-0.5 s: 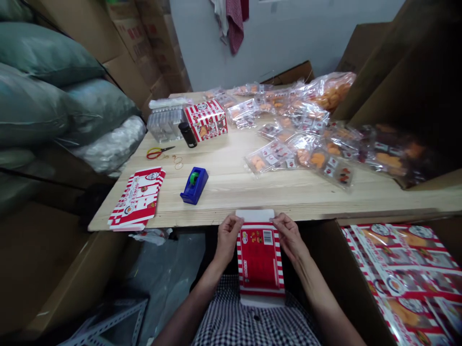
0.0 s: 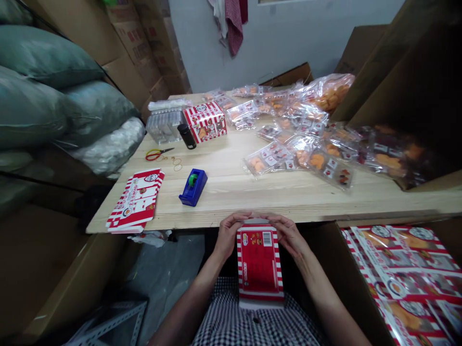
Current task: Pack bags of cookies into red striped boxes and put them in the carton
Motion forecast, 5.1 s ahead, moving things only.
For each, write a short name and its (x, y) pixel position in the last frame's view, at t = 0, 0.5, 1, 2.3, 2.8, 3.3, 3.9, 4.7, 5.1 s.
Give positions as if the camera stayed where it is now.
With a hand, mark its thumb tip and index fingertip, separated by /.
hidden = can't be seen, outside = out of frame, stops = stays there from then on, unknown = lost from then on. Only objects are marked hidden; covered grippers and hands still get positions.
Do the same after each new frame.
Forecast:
red striped box: (259, 261) (261, 266) (262, 263) (262, 288) (262, 310) (258, 279) (243, 289) (251, 271) (251, 260)
left hand: (244, 223)/(247, 220) (248, 230)/(256, 229) (253, 221)/(259, 224) (251, 259)/(262, 243) (203, 215)/(200, 205) (186, 191)/(188, 194) (192, 205)/(185, 201) (175, 205)/(177, 208) (183, 209)/(187, 204)
right hand: (273, 222)/(270, 220) (275, 232)/(278, 236) (270, 226)/(265, 223) (283, 256)/(268, 243) (275, 269)/(267, 261) (279, 252)/(273, 241) (264, 260)/(258, 250) (274, 246)/(271, 232) unknown

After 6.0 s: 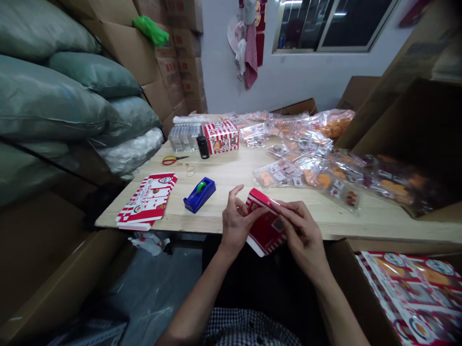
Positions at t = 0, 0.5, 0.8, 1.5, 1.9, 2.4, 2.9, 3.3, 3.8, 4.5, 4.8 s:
red striped box: (266, 224) (271, 229) (279, 215) (284, 208) (288, 204) (288, 204) (267, 213) (266, 217) stops
clear bag of cookies: (275, 174) (275, 174) (275, 174) (252, 162) (252, 190) (227, 254) (212, 218) (212, 225) (216, 229) (225, 225) (231, 222)
left hand: (264, 208)/(243, 187) (265, 197)/(262, 193) (278, 190)/(270, 163) (242, 167)/(245, 168) (234, 200)/(240, 194) (214, 248)/(216, 241) (211, 219)/(210, 215) (206, 222)/(207, 222) (210, 230)/(210, 228) (221, 225)/(222, 222) (235, 220)/(236, 216)
right hand: (283, 217)/(272, 203) (304, 218)/(301, 213) (311, 216)/(310, 210) unknown

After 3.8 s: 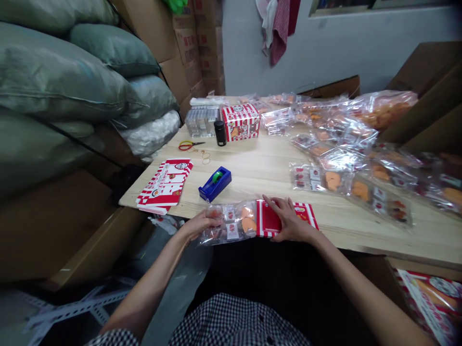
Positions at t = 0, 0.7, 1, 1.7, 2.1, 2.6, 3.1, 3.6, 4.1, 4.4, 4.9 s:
red striped box: (286, 218) (288, 220) (285, 219) (265, 247) (280, 278) (286, 294) (268, 291) (262, 285) (279, 299) stops
clear bag of cookies: (230, 222) (238, 219) (245, 217) (258, 220) (282, 249) (287, 284) (269, 279) (264, 269) (282, 272) hidden hidden
left hand: (224, 224)/(224, 222) (236, 220)/(237, 217) (251, 217)/(252, 211) (257, 237)/(266, 234) (264, 273)/(267, 247) (272, 271)/(281, 271) (254, 268)/(262, 255) (248, 258)/(254, 256) (267, 266)/(277, 255) (263, 269)/(274, 265) (267, 265)/(277, 263)
right hand: (273, 239)/(265, 197) (274, 237)/(266, 197) (272, 239)/(262, 199) (247, 257)/(273, 215) (274, 286)/(334, 254) (309, 285)/(298, 272) (288, 278)/(280, 270) (292, 269)/(275, 258) (303, 279)/(295, 267) (305, 277)/(293, 274) (300, 281)/(293, 276)

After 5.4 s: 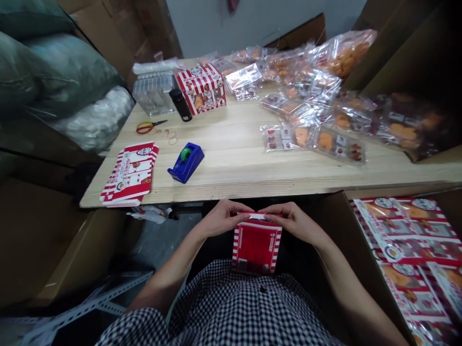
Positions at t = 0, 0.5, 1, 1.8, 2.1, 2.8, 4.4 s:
red striped box: (256, 245) (252, 244) (251, 247) (252, 248) (251, 253) (252, 248) (262, 168)
left hand: (252, 217)/(257, 216) (241, 218)/(251, 212) (246, 233)/(256, 218) (192, 185)/(188, 174) (176, 164)/(176, 171) (173, 178)/(173, 182) (262, 159)/(248, 144)
right hand: (266, 218)/(258, 215) (264, 218)/(253, 211) (266, 232)/(252, 216) (259, 228)/(249, 224) (258, 233)/(247, 228) (267, 227)/(258, 221) (278, 165)/(265, 151)

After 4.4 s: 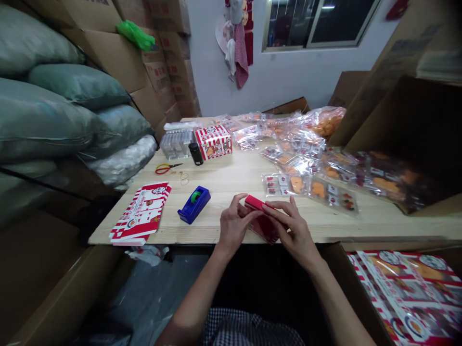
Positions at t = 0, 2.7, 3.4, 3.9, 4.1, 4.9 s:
red striped box: (142, 211) (154, 159) (261, 244) (253, 241) (255, 231) (261, 216)
left hand: (262, 211)/(251, 196) (183, 201)/(178, 202) (247, 225)/(244, 221) (259, 225)/(261, 228) (259, 212)/(262, 213) (256, 231)/(255, 226)
right hand: (276, 218)/(264, 207) (358, 268)/(352, 253) (291, 255)/(283, 240) (257, 273)/(272, 223) (259, 252)/(271, 216) (251, 251)/(278, 215)

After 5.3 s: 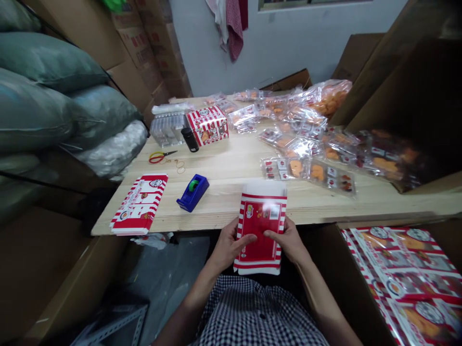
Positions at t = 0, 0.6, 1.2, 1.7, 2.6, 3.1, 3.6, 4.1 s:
red striped box: (261, 229) (256, 246) (254, 248) (253, 248) (258, 260) (257, 254) (256, 257) (255, 258)
left hand: (255, 235)/(253, 225) (241, 223)/(240, 212) (236, 221)/(241, 220) (238, 213)/(236, 210) (247, 232)/(253, 228) (250, 220)/(254, 220) (249, 231)/(257, 224) (244, 239)/(251, 224)
right hand: (264, 231)/(267, 217) (258, 248)/(258, 236) (272, 226)/(266, 215) (266, 215)/(266, 214) (270, 228)/(271, 233) (264, 222)/(257, 218) (268, 229)/(259, 224) (263, 236)/(257, 231)

